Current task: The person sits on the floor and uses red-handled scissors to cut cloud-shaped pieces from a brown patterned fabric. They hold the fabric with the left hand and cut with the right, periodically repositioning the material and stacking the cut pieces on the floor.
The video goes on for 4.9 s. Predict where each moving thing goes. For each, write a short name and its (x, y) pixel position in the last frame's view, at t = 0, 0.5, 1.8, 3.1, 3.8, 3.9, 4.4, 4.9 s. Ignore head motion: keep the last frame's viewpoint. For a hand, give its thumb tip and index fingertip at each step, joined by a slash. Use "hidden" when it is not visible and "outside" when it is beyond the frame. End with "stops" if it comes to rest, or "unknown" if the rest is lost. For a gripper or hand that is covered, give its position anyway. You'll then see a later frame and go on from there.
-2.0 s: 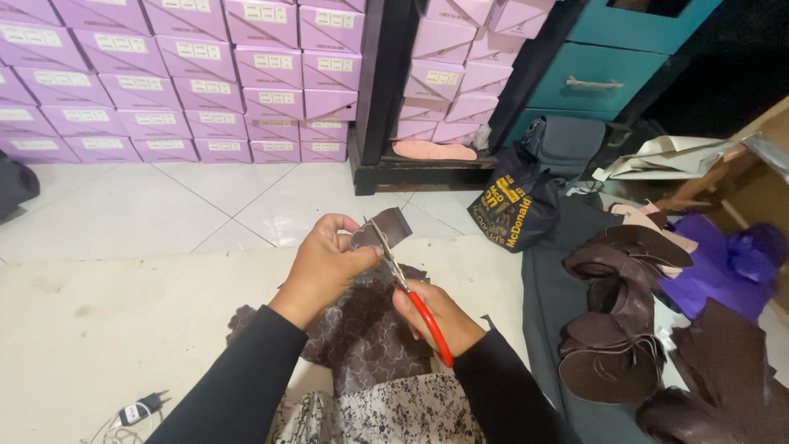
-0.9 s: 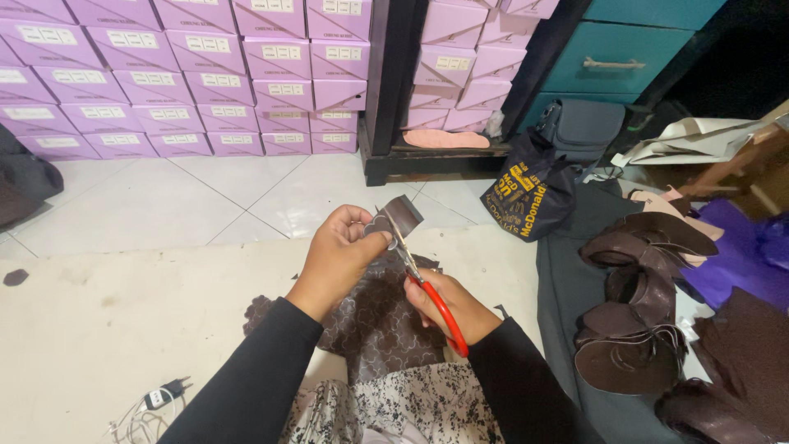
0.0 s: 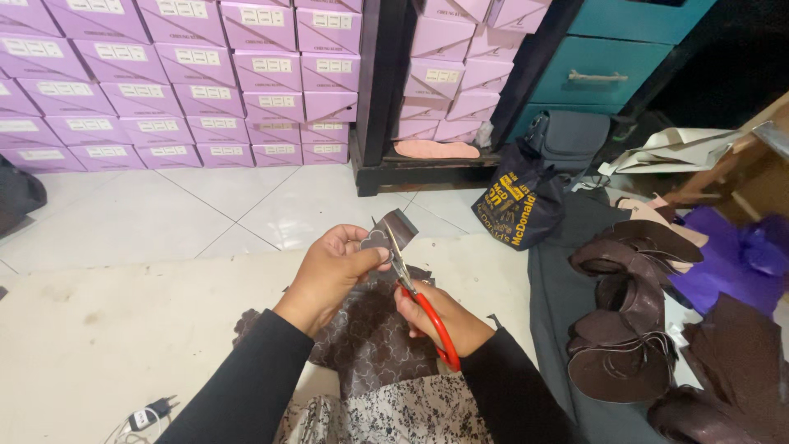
red-handled scissors: (411, 289) (377, 295) (372, 301) (374, 286) (378, 288) (366, 288) (364, 296) (357, 292)
small brown patterned fabric piece: (387, 236) (352, 240) (347, 248) (344, 240) (348, 241) (335, 242) (333, 248) (330, 237)
left hand: (382, 252)/(374, 240) (344, 256)/(341, 248) (339, 263)/(334, 249) (347, 253)/(347, 255) (354, 255)/(362, 258) (344, 255)/(350, 261) (336, 263)/(339, 268) (327, 256)/(330, 245)
right hand: (400, 297)/(400, 313) (371, 302)/(367, 322) (360, 313)/(369, 324) (369, 292)/(365, 309) (370, 297)/(365, 312) (359, 297)/(356, 311) (354, 309)/(353, 320) (347, 306)/(348, 315)

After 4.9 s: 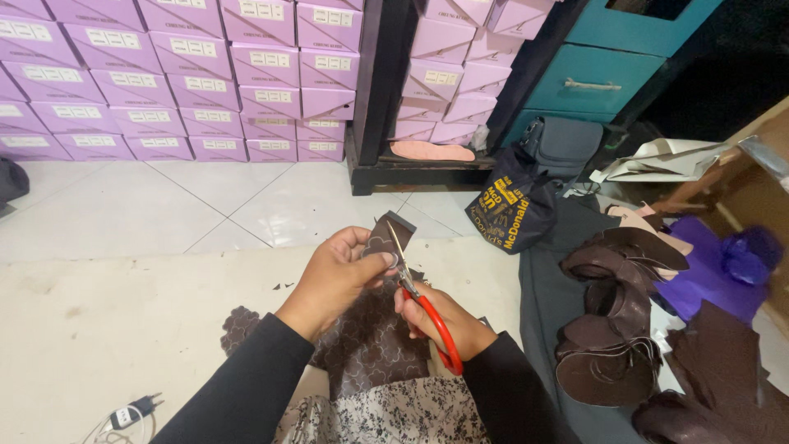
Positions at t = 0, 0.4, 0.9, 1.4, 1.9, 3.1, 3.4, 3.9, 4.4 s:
small brown patterned fabric piece: (388, 238) (391, 243) (393, 238) (401, 225) (390, 235) (380, 232) (373, 232) (383, 250) (381, 251)
left hand: (387, 256)/(387, 245) (388, 261)/(371, 244) (395, 258)/(381, 243) (395, 242)/(392, 232) (380, 248)/(374, 236) (374, 246)/(370, 240) (369, 250)/(365, 242) (390, 267)/(389, 264) (388, 266)/(392, 264)
right hand: (406, 304)/(400, 313) (410, 306)/(409, 320) (411, 291)/(402, 318) (417, 290)/(409, 307) (399, 293)/(394, 311) (400, 293)/(391, 316) (394, 297)/(386, 317) (404, 302)/(400, 318) (406, 300)/(404, 322)

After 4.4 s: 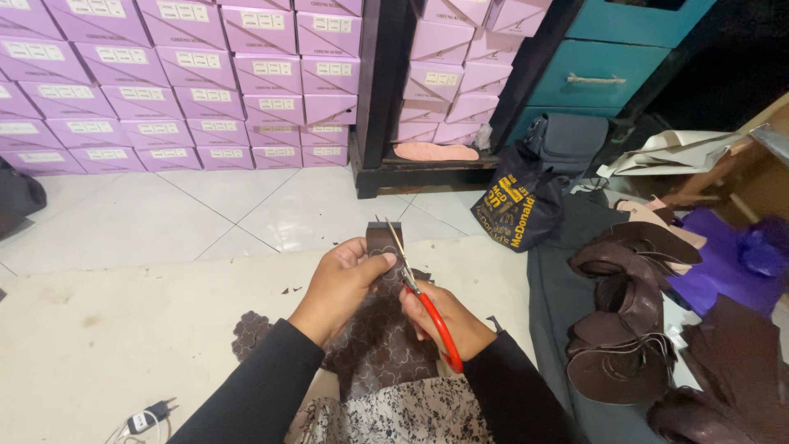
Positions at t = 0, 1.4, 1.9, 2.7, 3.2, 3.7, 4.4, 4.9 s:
red-handled scissors: (415, 290) (406, 295) (408, 295) (400, 297) (399, 295) (405, 293) (419, 294) (418, 297)
left hand: (391, 258)/(395, 255) (380, 262)/(381, 262) (379, 260)/(383, 259) (375, 260)/(377, 254) (375, 259)/(375, 254) (379, 256)/(381, 252) (388, 258)/(393, 259) (384, 258)/(387, 260)
right hand: (409, 291)/(409, 313) (401, 302)/(396, 319) (401, 303)/(397, 319) (390, 305)/(389, 317) (390, 301)/(388, 315) (396, 296)/(396, 314) (409, 299)/(409, 316) (407, 302)/(406, 314)

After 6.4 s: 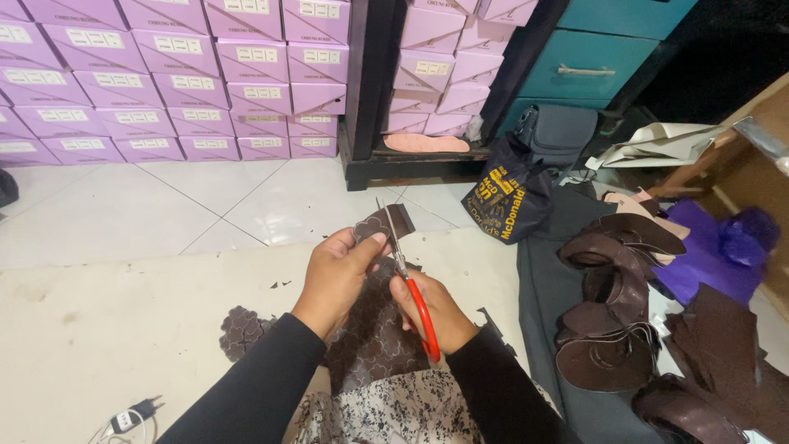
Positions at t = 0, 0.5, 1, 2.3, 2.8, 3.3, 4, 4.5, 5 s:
red-handled scissors: (406, 276) (409, 278) (411, 280) (418, 282) stops
small brown patterned fabric piece: (381, 226) (380, 226) (384, 231) (391, 233) (389, 233) (386, 234) (386, 237) (389, 246) (390, 246)
left hand: (379, 236)/(385, 240) (377, 236)/(383, 239) (381, 235)/(390, 236) (389, 240)/(398, 243) (387, 241)/(398, 242) (384, 243)/(395, 245) (386, 246)/(394, 249) stops
right hand: (396, 278)/(387, 294) (397, 279)/(401, 302) (402, 282)/(401, 303) (409, 285)/(406, 303) (412, 283)/(415, 307) (410, 287)/(415, 310) (414, 286)/(417, 310) (412, 293)/(407, 313) (415, 287)/(415, 312)

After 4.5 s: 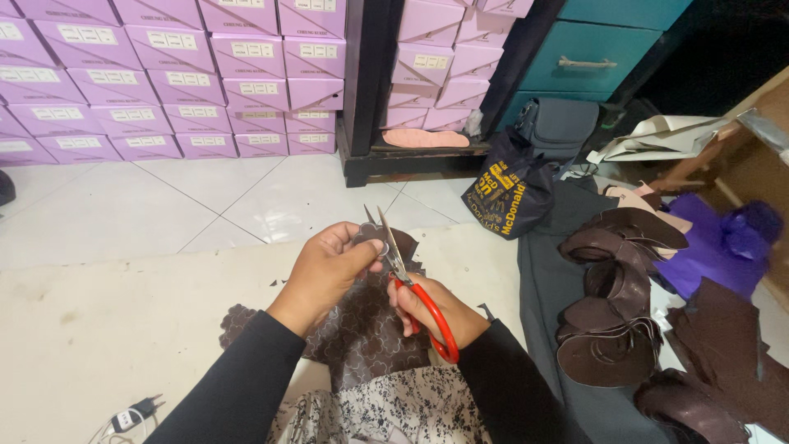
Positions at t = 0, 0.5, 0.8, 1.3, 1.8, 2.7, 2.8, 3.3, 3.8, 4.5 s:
small brown patterned fabric piece: (376, 239) (378, 240) (375, 236) (370, 240) (376, 233) (371, 239) (370, 239) (369, 227) (369, 230) (362, 228)
right hand: (400, 288)/(395, 308) (402, 282)/(404, 307) (400, 289)/(397, 306) (397, 283)/(397, 307) (395, 280)/(388, 297) (404, 282)/(411, 307) (404, 282)/(414, 308) (394, 277)/(403, 304) stops

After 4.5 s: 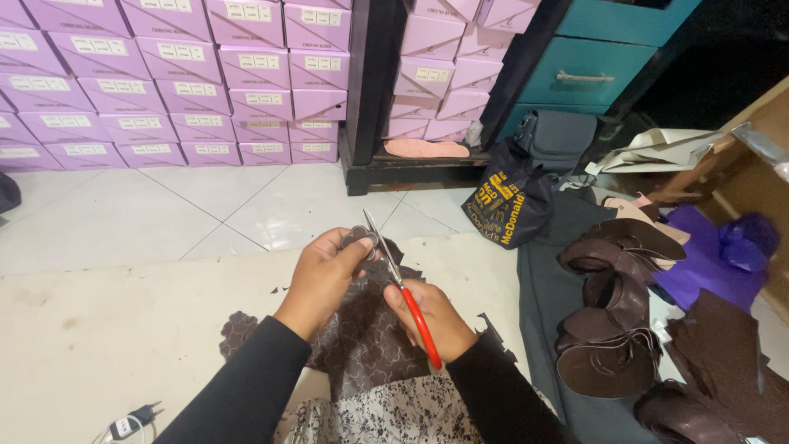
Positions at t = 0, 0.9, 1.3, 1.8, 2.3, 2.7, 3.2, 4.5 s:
red-handled scissors: (402, 286) (395, 282) (395, 283) (390, 286) (386, 284) (383, 287) (384, 287) (445, 247)
left hand: (368, 242)/(374, 245) (368, 240)/(373, 239) (362, 238)/(368, 236) (353, 240)/(358, 242) (358, 238)/(367, 239) (357, 243)/(363, 248) (356, 239)/(366, 243) (339, 252)/(351, 253)
right hand: (389, 288)/(399, 314) (383, 281)/(390, 310) (382, 283)/(390, 311) (377, 286)/(387, 315) (376, 283)/(384, 315) (372, 284)/(378, 315) (372, 284)/(379, 316) (407, 267)/(424, 262)

